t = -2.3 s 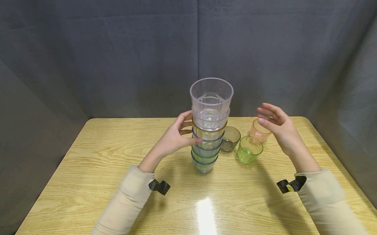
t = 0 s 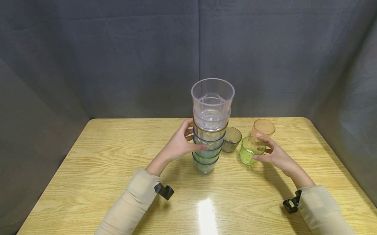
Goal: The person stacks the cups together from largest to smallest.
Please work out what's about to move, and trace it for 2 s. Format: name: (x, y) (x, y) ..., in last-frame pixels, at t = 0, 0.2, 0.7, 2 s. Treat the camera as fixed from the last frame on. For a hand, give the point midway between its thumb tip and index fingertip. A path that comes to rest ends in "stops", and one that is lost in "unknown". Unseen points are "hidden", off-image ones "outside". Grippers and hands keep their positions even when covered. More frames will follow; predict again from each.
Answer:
green plastic cup: (252, 151) (254, 149) (258, 134) (261, 96)
right hand: (253, 144) (256, 142) (261, 131) (270, 97)

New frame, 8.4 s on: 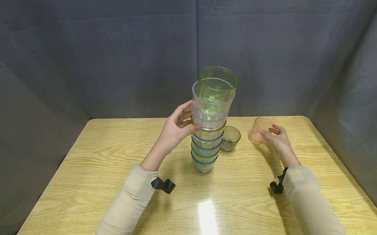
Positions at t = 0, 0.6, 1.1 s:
orange plastic cup: (261, 131) (267, 117) (266, 96)
right hand: (263, 127) (272, 115) (274, 97)

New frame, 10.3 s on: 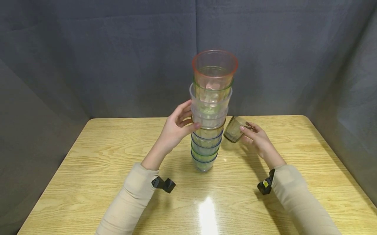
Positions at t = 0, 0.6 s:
small smoky gray cup: (236, 129) (248, 108)
right hand: (242, 124) (256, 104)

